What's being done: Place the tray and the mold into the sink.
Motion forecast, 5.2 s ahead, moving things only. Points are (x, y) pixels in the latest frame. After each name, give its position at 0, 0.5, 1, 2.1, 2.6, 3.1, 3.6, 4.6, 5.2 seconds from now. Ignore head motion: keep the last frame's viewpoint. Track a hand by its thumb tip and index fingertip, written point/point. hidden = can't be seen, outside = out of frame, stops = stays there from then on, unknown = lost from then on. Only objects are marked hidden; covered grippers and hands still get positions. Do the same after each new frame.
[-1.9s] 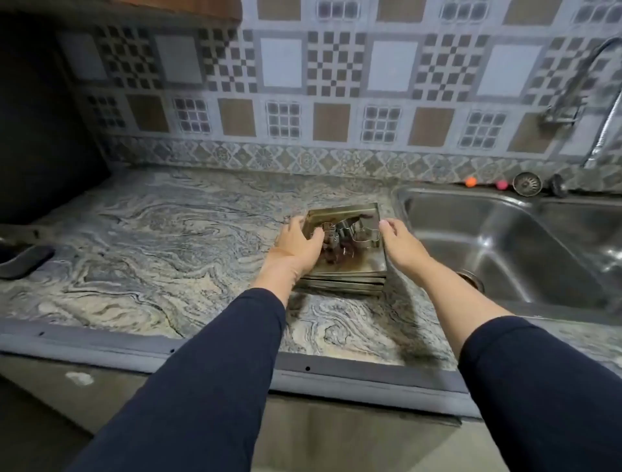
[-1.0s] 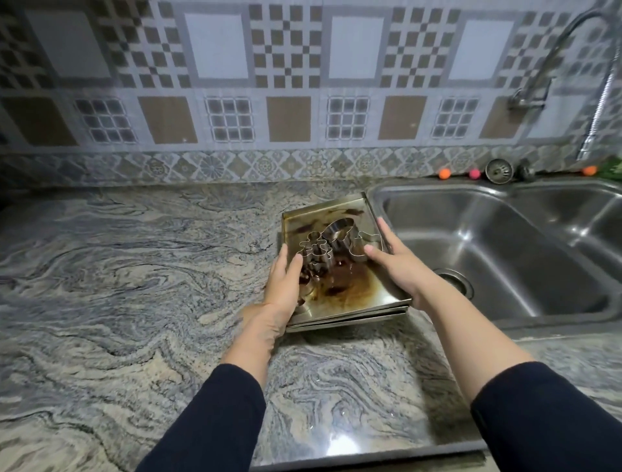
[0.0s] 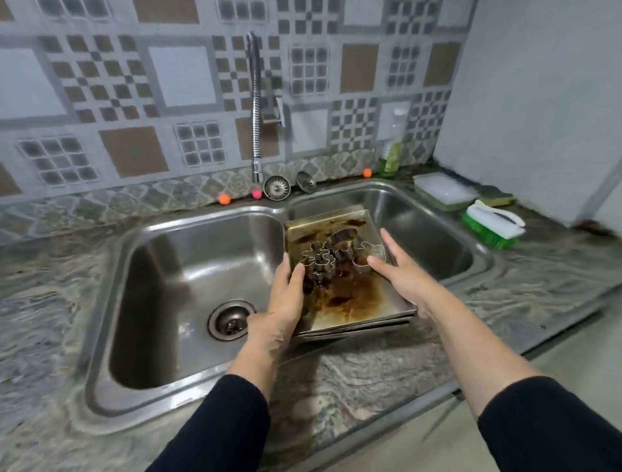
stained metal baking tray: (342, 271) (385, 237) (371, 261) (369, 267) (369, 267) (369, 267) (369, 267) (368, 259) (371, 266)
bunch of metal cookie cutter molds: (334, 257) (392, 213) (378, 235) (383, 238) (381, 240) (369, 229) (341, 240) stops
left hand: (301, 257)/(292, 248) (355, 227)/(347, 222) (357, 250)/(339, 255) (373, 262)/(361, 254) (373, 262)/(360, 261) (356, 250)/(343, 252) (334, 265)/(318, 262) (363, 265)/(341, 263) (367, 264)/(342, 263)
right hand: (367, 254)/(381, 223) (410, 219)/(416, 201) (388, 243)/(389, 229) (383, 255)/(369, 246) (386, 257)/(374, 252) (366, 248)/(355, 238) (335, 250)/(325, 242) (383, 233)/(382, 222) (379, 246)/(386, 229)

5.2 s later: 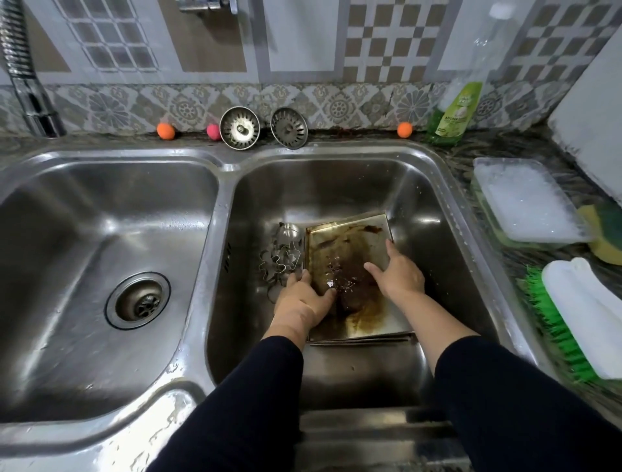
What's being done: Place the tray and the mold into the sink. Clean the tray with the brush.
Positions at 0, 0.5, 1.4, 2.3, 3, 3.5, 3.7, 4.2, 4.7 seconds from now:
stained metal baking tray: (354, 279) (369, 240) (391, 193) (383, 211) (365, 194) (349, 188) (402, 191) (406, 196) (396, 195)
white scrub brush with green bristles: (578, 319) (578, 319) (564, 274) (491, 145) (416, 174) (380, 200) (397, 121) (361, 115) (363, 118)
left hand: (333, 286)/(306, 267) (327, 236)/(315, 209) (345, 197)/(335, 164) (335, 216)/(324, 185) (316, 206)/(300, 165) (309, 203)/(293, 160) (346, 203)/(338, 155) (344, 203)/(336, 157) (336, 198)/(329, 157)
right hand: (367, 261)/(392, 235) (390, 228)/(421, 200) (559, 256)/(596, 205) (480, 125)/(509, 73) (414, 150)/(446, 95) (377, 189)/(389, 130) (391, 102)/(415, 36) (354, 90)/(374, 19) (357, 93)/(389, 26)

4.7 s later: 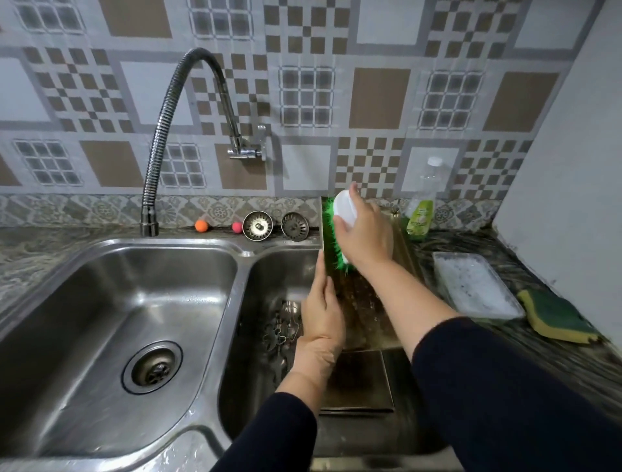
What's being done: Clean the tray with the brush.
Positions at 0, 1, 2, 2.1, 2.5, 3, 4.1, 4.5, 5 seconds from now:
stained metal baking tray: (369, 277) (331, 281) (340, 258) (361, 269) (328, 261) (339, 269) (290, 289) (166, 319) (174, 368)
white scrub brush with green bristles: (344, 226) hidden (348, 278) (366, 240) (325, 287) (352, 290) (304, 269) (288, 262) (295, 305)
left hand: (325, 278)/(320, 250) (316, 288)/(304, 261) (305, 257)/(297, 235) (323, 263)/(317, 240) (296, 260)/(290, 237) (311, 268)/(307, 243) (278, 280)/(241, 254) (152, 319)/(129, 303) (162, 374)/(135, 346)
right hand: (338, 213)/(356, 178) (345, 226)/(371, 191) (342, 276)/(359, 228) (358, 234)/(381, 191) (317, 280)/(337, 231) (343, 277)/(368, 239) (335, 191)/(353, 179) (280, 275)/(291, 221) (287, 315)/(299, 264)

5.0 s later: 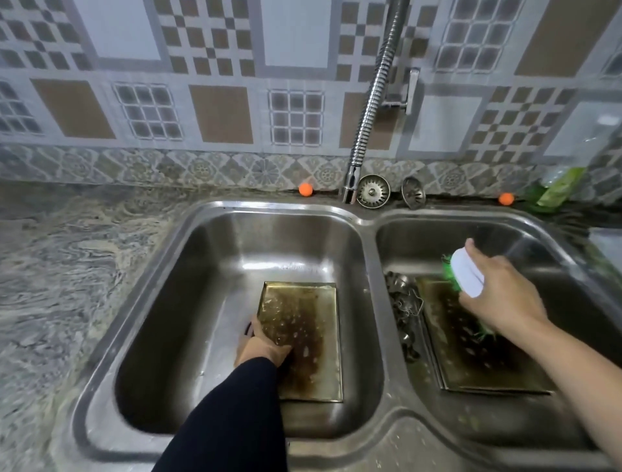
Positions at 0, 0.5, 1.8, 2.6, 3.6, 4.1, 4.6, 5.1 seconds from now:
stained metal baking tray: (476, 336) (476, 336) (478, 334) (488, 322) (520, 247) (543, 240) (555, 242) (551, 252)
white scrub brush with green bristles: (468, 284) (492, 292) outside (518, 304) (524, 210) (563, 209) (556, 171) (610, 159)
left hand: (292, 345)/(253, 315) (316, 292)/(307, 294) (431, 337)/(426, 320) (456, 301)/(443, 286) (477, 253)/(471, 204) (483, 253)/(490, 197) (500, 250)/(514, 193) (558, 260)/(546, 214)
right hand: (460, 295)/(469, 239) (486, 307)/(477, 242) outside (512, 306)/(515, 264) (516, 202)/(533, 164) (555, 200)/(579, 162) (555, 157)/(589, 115) (553, 168)/(583, 128)

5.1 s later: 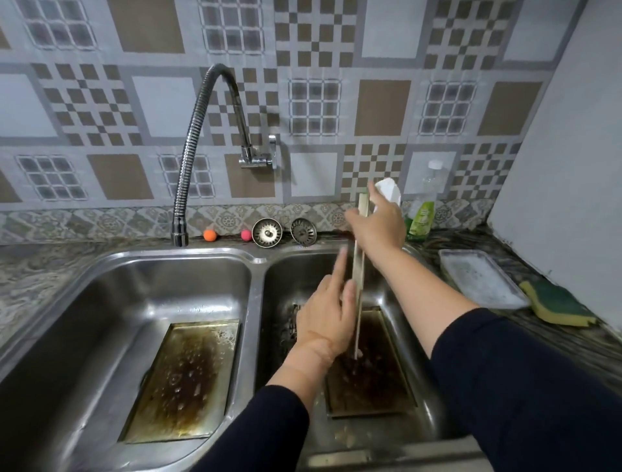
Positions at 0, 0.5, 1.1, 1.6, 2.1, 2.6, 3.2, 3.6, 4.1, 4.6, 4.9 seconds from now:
stained metal baking tray: (360, 272) (354, 279) (340, 231) (341, 236) (353, 241) (347, 257) (223, 320) (194, 365) (193, 375) stops
white scrub brush with green bristles: (388, 198) (428, 194) (346, 267) (341, 267) (373, 255) (403, 185) (333, 243) (334, 295) (320, 319) (376, 340) (478, 285)
left hand: (349, 278)/(339, 243) (314, 271)/(301, 251) (301, 232)/(286, 212) (299, 239)/(286, 217) (317, 247)/(298, 218) (327, 258)/(318, 231) (193, 316)/(179, 295) (165, 368)/(154, 343) (163, 373)/(167, 364) (281, 316)/(290, 311) (337, 369)/(335, 359)
right hand: (349, 206)/(370, 175) (399, 197)/(422, 172) (337, 277)/(344, 225) (331, 279)/(343, 226) (351, 250)/(384, 208) (376, 184)/(389, 160) (318, 245)/(339, 200) (321, 301)/(342, 253) (311, 324)/(323, 274) (364, 350)/(368, 300) (458, 289)/(462, 247)

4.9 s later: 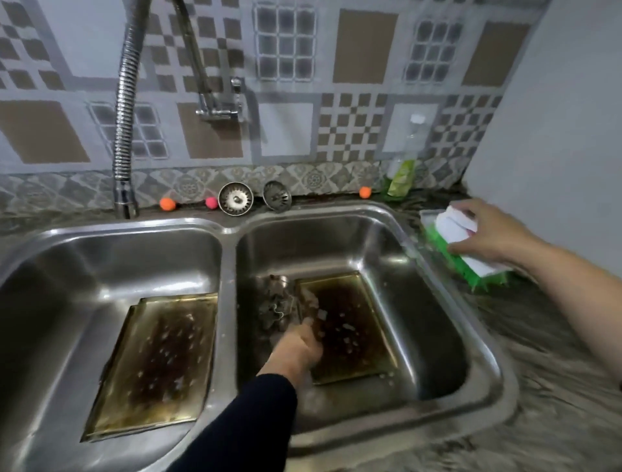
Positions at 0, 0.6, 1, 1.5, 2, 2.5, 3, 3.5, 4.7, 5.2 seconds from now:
stained metal baking tray: (342, 326) (349, 324) (351, 318) (348, 298) (318, 257) (304, 238) (312, 241) (303, 228) (349, 255) (344, 205)
white scrub brush with green bristles: (466, 245) (451, 235) (450, 213) (363, 265) (313, 261) (297, 260) (329, 257) (334, 250) (399, 146) (376, 161)
left hand: (323, 338)/(320, 328) (320, 331)/(318, 317) (313, 321)/(304, 292) (310, 296)/(302, 265) (278, 263)/(264, 235) (270, 254)/(252, 214) (284, 258)/(271, 214) (274, 246)/(260, 196) (306, 247)/(288, 226) (298, 192)/(280, 169)
right hand: (448, 251)/(451, 207) (439, 237)/(444, 205) (438, 211)/(440, 175) (353, 264)/(355, 225) (308, 271)/(306, 225) (285, 266)/(291, 221) (320, 252)/(332, 215) (325, 241)/(340, 208) (381, 161)/(425, 120) (369, 170)/(393, 111)

